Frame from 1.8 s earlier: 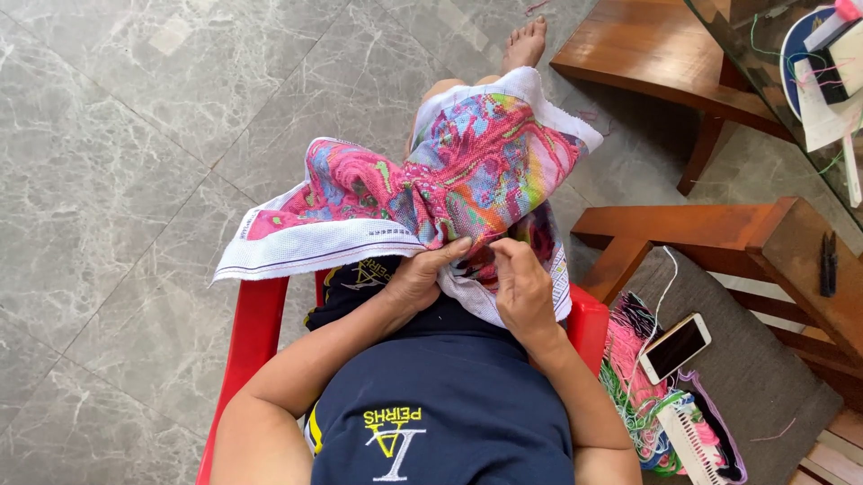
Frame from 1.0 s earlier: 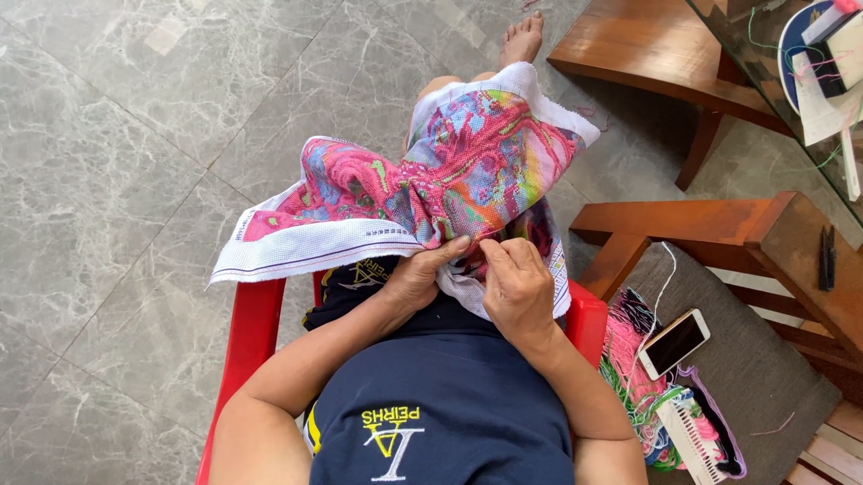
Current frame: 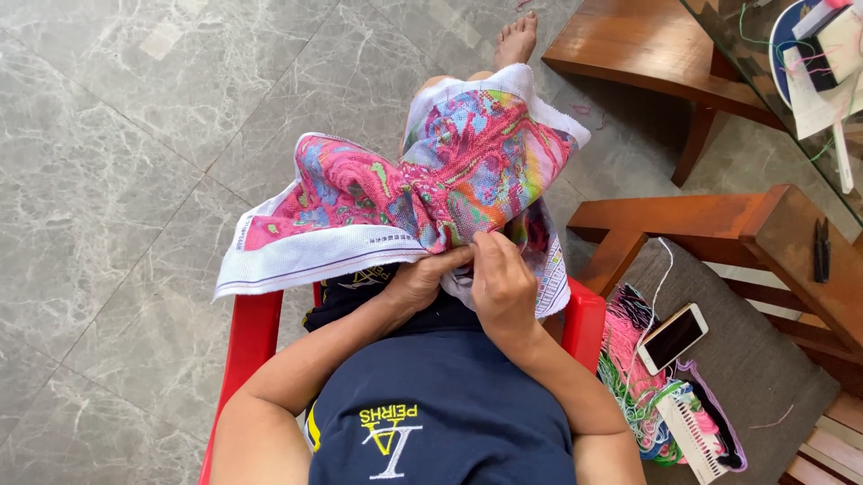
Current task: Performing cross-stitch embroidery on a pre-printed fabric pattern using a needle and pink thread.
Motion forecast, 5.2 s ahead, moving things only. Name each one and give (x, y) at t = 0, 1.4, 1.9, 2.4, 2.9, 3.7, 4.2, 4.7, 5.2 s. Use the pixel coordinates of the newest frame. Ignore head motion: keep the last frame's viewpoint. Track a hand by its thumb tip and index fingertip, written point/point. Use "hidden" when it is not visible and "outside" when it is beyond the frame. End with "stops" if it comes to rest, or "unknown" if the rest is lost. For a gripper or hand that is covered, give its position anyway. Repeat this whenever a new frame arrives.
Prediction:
needle with pink thread: (475, 237) (475, 249) (475, 247) (472, 244) (470, 244) (535, 212) (560, 198) (478, 246) (476, 244)
right hand: (477, 243)/(477, 232) (480, 253)/(476, 248) (483, 251)/(477, 249) (478, 246)/(475, 249) (476, 245)/(485, 249) (579, 192)/(568, 193) (590, 205)/(599, 203) (485, 249)/(482, 245) (483, 244)/(481, 243)

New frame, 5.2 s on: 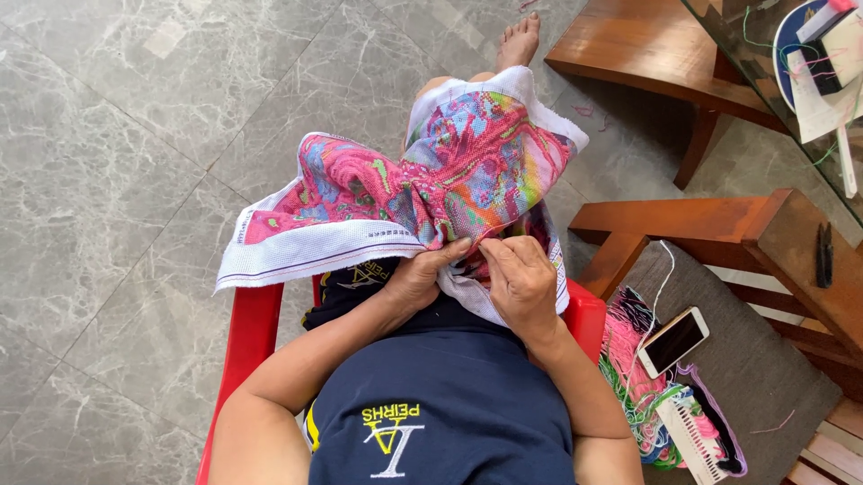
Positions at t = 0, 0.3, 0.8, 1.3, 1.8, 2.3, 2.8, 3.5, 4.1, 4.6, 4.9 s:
colorful cross-stitch fabric: (429, 197) (429, 196) (425, 198) (427, 200) (429, 198) (409, 167) (419, 191) (428, 198) stops
needle with pink thread: (477, 244) (473, 245) (476, 241) (457, 293) (502, 436) (506, 260) (487, 200) (481, 243) stops
left hand: (476, 243)/(469, 218) (469, 246)/(465, 225) (478, 249)/(470, 221) (470, 245)/(467, 226) (465, 236)/(469, 220) (428, 196)/(425, 172) (457, 221)/(452, 201) (467, 237)/(469, 217) stops
right hand: (485, 244)/(483, 243) (478, 244)/(477, 241) (479, 246)/(482, 238) (452, 311)/(448, 313) (605, 437)/(616, 453) (514, 260)/(507, 256) (495, 200)/(489, 198) (485, 246)/(484, 240) stops

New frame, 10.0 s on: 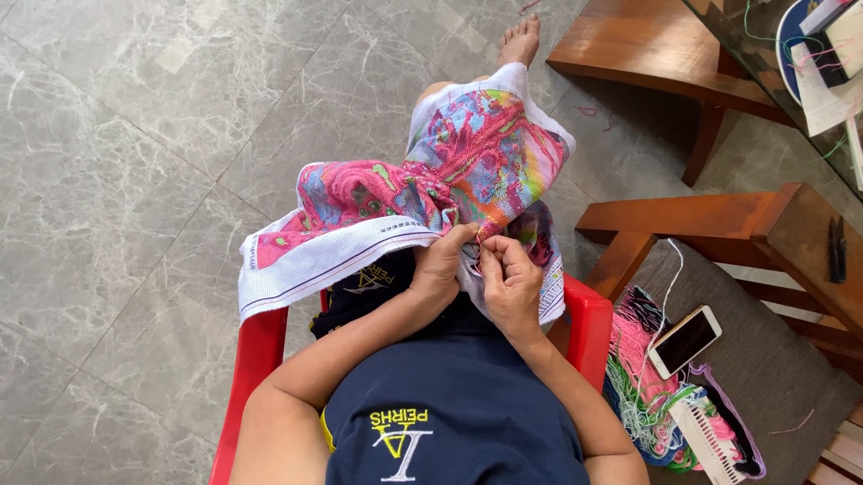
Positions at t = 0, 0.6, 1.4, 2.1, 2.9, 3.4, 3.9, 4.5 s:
needle with pink thread: (480, 244) (480, 241) (482, 243) (481, 241) (471, 246) (557, 173) (513, 238) (478, 252)
left hand: (475, 228)/(462, 214) (472, 230)/(459, 215) (476, 230)/(461, 216) (472, 233)/(455, 216) (475, 259)/(466, 236) (467, 266)/(460, 244) (469, 254)/(459, 227) (474, 254)/(464, 227)
right hand: (483, 250)/(478, 246) (484, 247)/(478, 247) (485, 245)/(481, 247) (485, 244)/(481, 247) (475, 242)/(474, 242) (617, 127)/(611, 133) (583, 206)/(554, 211) (485, 254)/(480, 248)

